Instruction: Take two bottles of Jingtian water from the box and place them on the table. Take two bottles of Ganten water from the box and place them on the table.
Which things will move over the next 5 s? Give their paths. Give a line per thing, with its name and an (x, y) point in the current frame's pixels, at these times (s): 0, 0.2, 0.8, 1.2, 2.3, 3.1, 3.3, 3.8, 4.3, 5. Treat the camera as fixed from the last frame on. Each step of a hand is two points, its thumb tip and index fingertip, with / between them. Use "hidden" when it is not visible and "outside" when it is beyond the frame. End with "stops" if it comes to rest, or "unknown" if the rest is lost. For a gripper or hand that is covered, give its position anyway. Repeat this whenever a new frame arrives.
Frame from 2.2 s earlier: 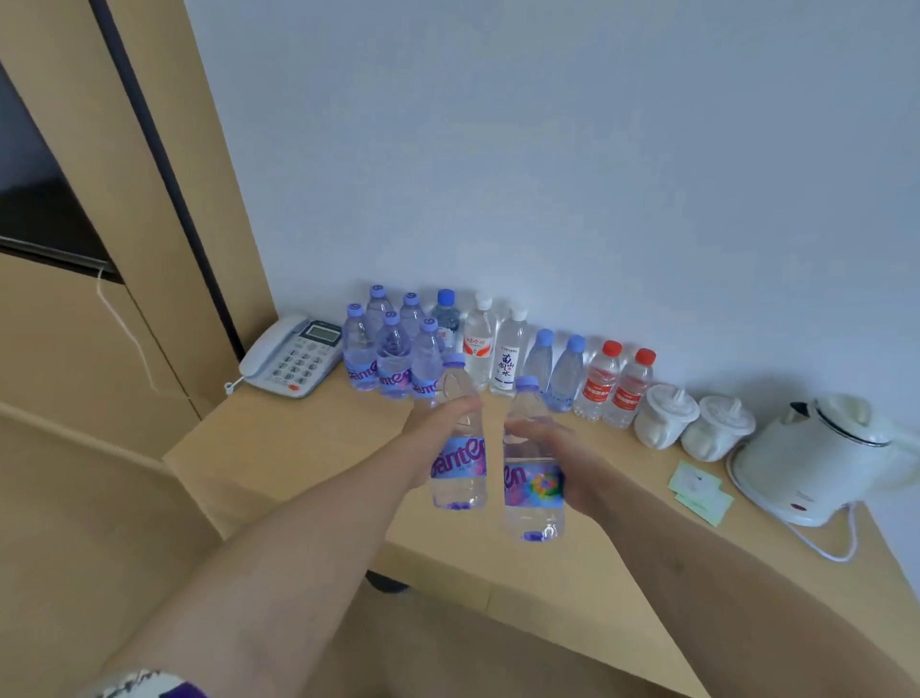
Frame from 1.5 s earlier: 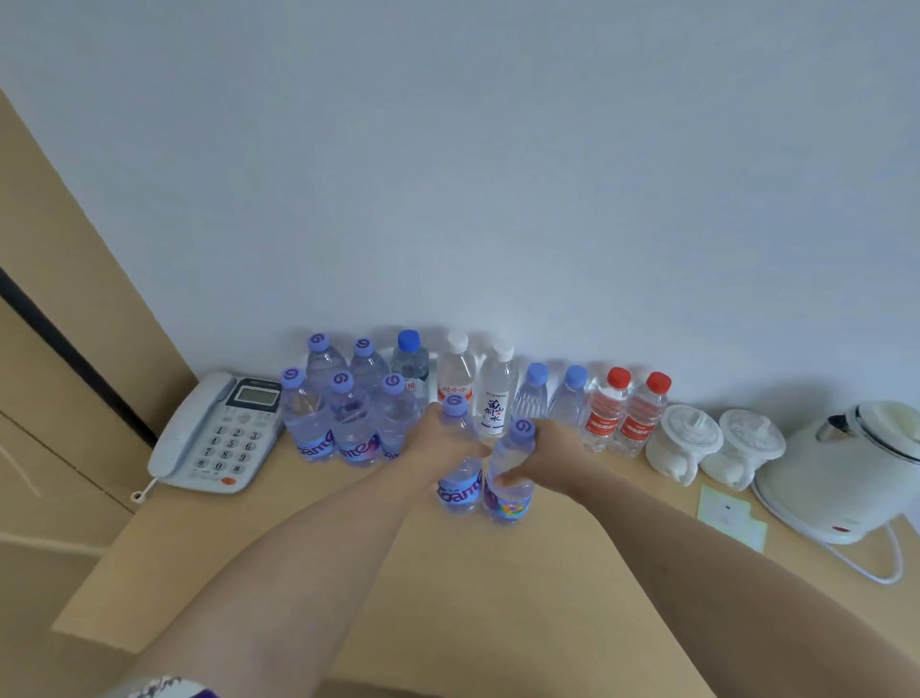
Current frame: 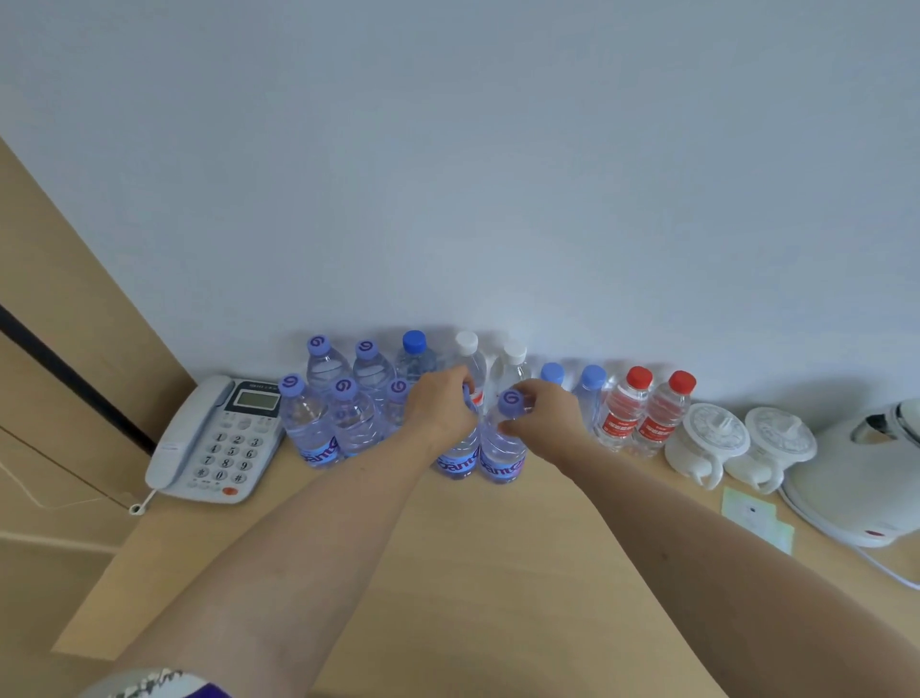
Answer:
Ganten water bottle with purple cap: (503, 439) (503, 440) (500, 458) (500, 458) hidden hidden hidden hidden hidden hidden
left hand: (465, 402)/(467, 389) (467, 406)/(468, 391) (478, 394)/(485, 363) (603, 477)/(607, 440) unknown
right hand: (502, 426)/(512, 405) (496, 420)/(513, 405) (515, 431)/(534, 387) (620, 546)/(660, 475) unknown

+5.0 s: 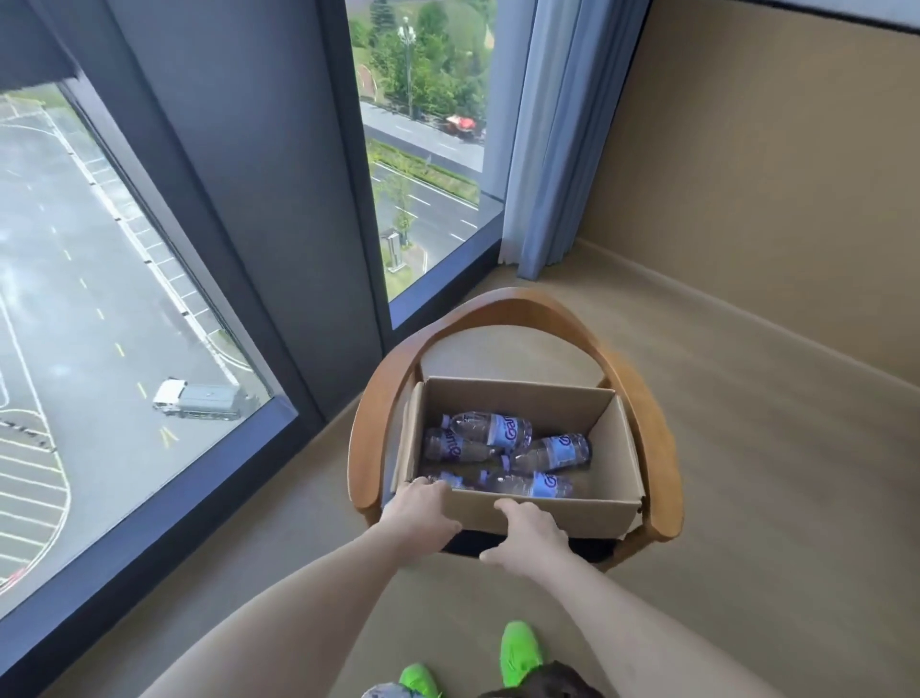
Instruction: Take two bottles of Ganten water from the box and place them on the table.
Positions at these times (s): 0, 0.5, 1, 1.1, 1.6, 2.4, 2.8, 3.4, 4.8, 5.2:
Ganten water bottle with purple cap: (450, 481) (450, 481) (469, 493) (470, 497) (473, 499) (458, 425) (259, 520) hidden hidden hidden
Ganten water bottle with purple cap: (529, 485) (529, 485) (525, 481) (523, 485) (525, 491) (479, 398) (332, 452) hidden hidden hidden
left hand: (458, 520)/(448, 499) (472, 480)/(460, 473) (460, 491)/(458, 480) (458, 495)/(457, 482) (459, 495)/(463, 484) (462, 455)/(445, 423) (309, 529)/(277, 520) unknown
right hand: (478, 552)/(496, 501) (506, 481)/(513, 458) (530, 495)/(536, 474) (535, 499)/(535, 479) (528, 509)/(531, 483) (474, 417)/(486, 401) (313, 495)/(329, 444) unknown

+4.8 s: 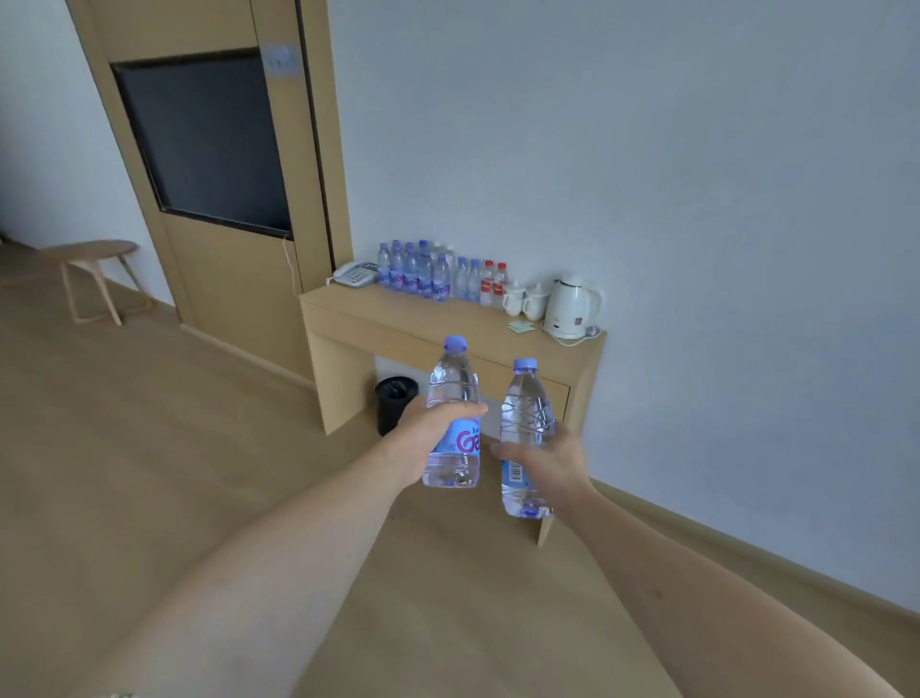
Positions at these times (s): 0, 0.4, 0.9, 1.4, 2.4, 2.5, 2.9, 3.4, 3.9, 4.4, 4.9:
Ganten water bottle with purple cap: (453, 416) (389, 342) (397, 301) (413, 278) (448, 279) (454, 279) stops
Ganten water bottle with purple cap: (526, 440) (448, 365) (440, 308) (447, 282) (465, 277) (470, 276) (472, 277) (467, 273) stops
left hand: (489, 411)/(473, 410) (416, 322)/(413, 340) (415, 293)/(406, 300) (428, 269)/(415, 275) (450, 286)/(458, 276) (455, 285)/(464, 275) (461, 272)/(467, 269) (454, 266)/(463, 268) stops
right hand: (494, 448)/(521, 430) (425, 371)/(453, 364) (421, 309)/(441, 310) (432, 285)/(451, 286) (455, 285)/(478, 276) (460, 285)/(481, 275) (473, 283)/(479, 276) (471, 277)/(474, 272) (463, 271)/(475, 267) (469, 273)/(477, 268) (471, 273)/(476, 268)

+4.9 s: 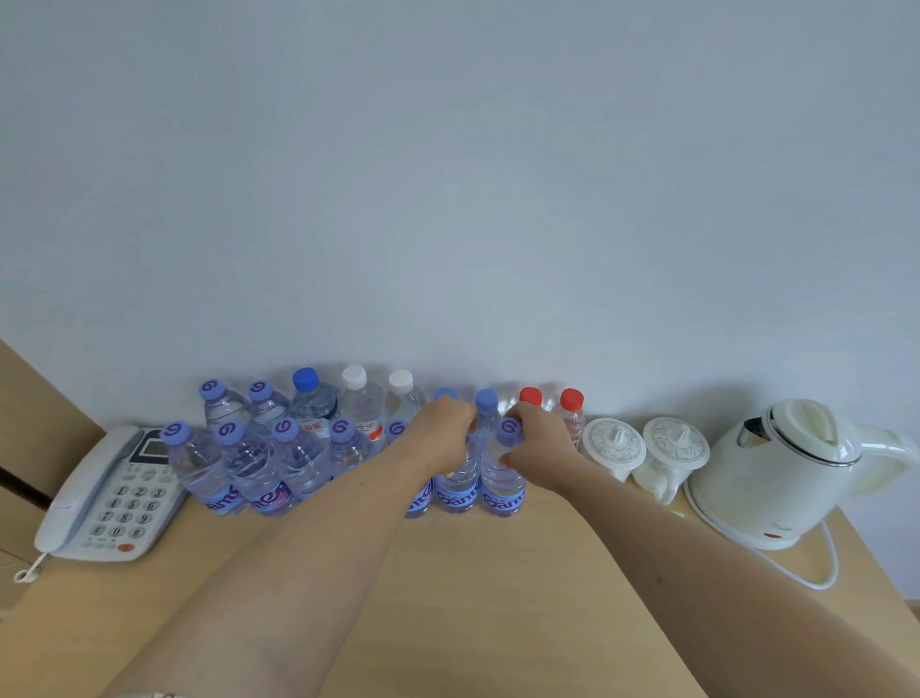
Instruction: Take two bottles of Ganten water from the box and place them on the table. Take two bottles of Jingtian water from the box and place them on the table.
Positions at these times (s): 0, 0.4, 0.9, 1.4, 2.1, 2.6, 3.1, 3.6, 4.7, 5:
left hand: (448, 438)/(464, 429) (457, 436)/(481, 408) (673, 615)/(691, 555) unknown
right hand: (510, 457)/(508, 427) (502, 457)/(515, 406) (703, 690)/(768, 619) unknown

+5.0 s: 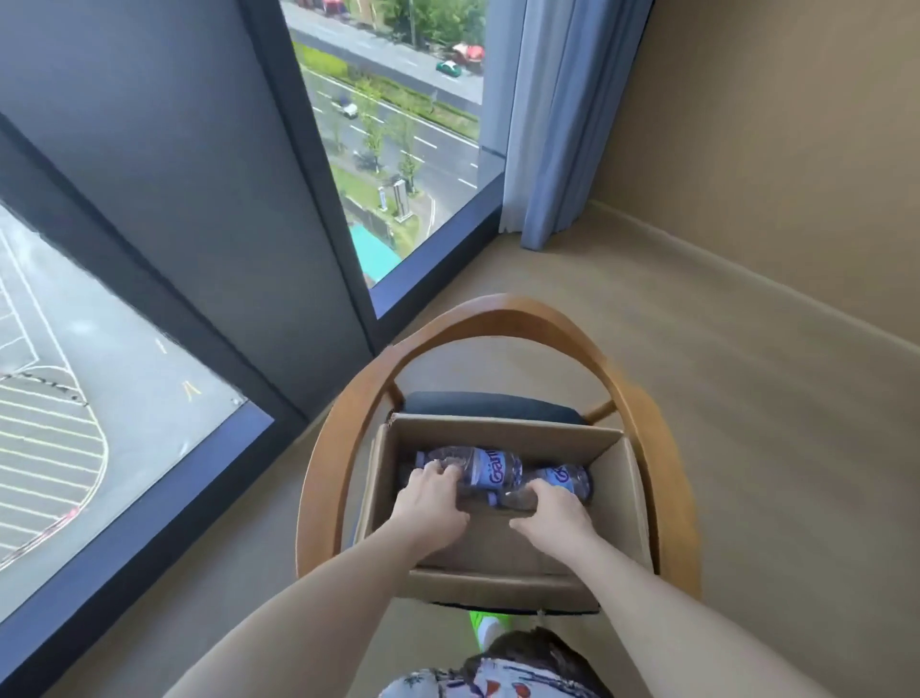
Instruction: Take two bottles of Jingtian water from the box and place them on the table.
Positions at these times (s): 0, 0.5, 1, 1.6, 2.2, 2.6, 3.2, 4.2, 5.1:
Ganten water bottle with purple cap: (473, 468) (472, 463) (471, 468) (452, 473) outside hidden hidden hidden hidden
Ganten water bottle with purple cap: (546, 485) (550, 478) (551, 489) (518, 498) outside hidden hidden hidden hidden
left hand: (466, 511)/(456, 470) (487, 455)/(459, 477) (485, 454)/(467, 468) (462, 462)/(445, 460) outside unknown
right hand: (505, 518)/(522, 495) (537, 503)/(534, 479) (541, 497)/(533, 488) (489, 511)/(513, 479) outside/(138, 695) unknown

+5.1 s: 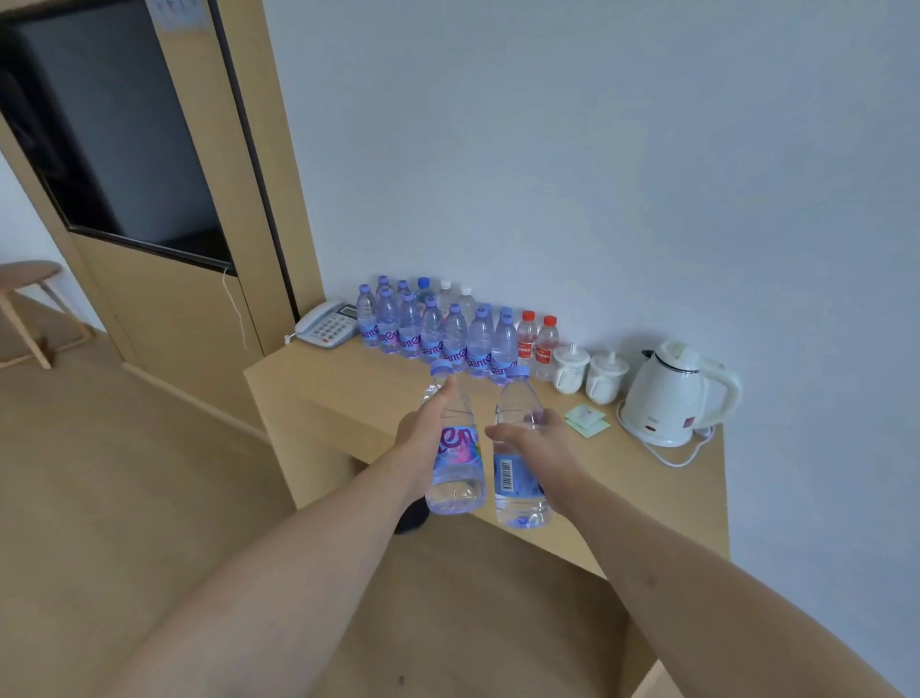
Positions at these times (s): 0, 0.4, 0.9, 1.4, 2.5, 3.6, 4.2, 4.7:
Ganten water bottle with purple cap: (451, 440) (427, 397) (451, 367) (481, 364) (491, 369) (453, 356) (358, 337) (347, 323)
Ganten water bottle with purple cap: (520, 449) (478, 405) (500, 386) (529, 377) (527, 357) stops
left hand: (462, 375)/(463, 415) (440, 350)/(441, 380) (470, 335)/(466, 350) (501, 359)/(492, 353) (506, 368)/(502, 351) (469, 355)/(461, 345) (373, 336)/(369, 327) (360, 322)/(356, 313)
right hand: (486, 429)/(518, 421) (446, 382)/(477, 380) (476, 371)/(501, 361) (510, 365)/(535, 353) (521, 340)/(532, 340) (478, 355)/(489, 356) (385, 340)/(396, 341) (369, 345)/(379, 343)

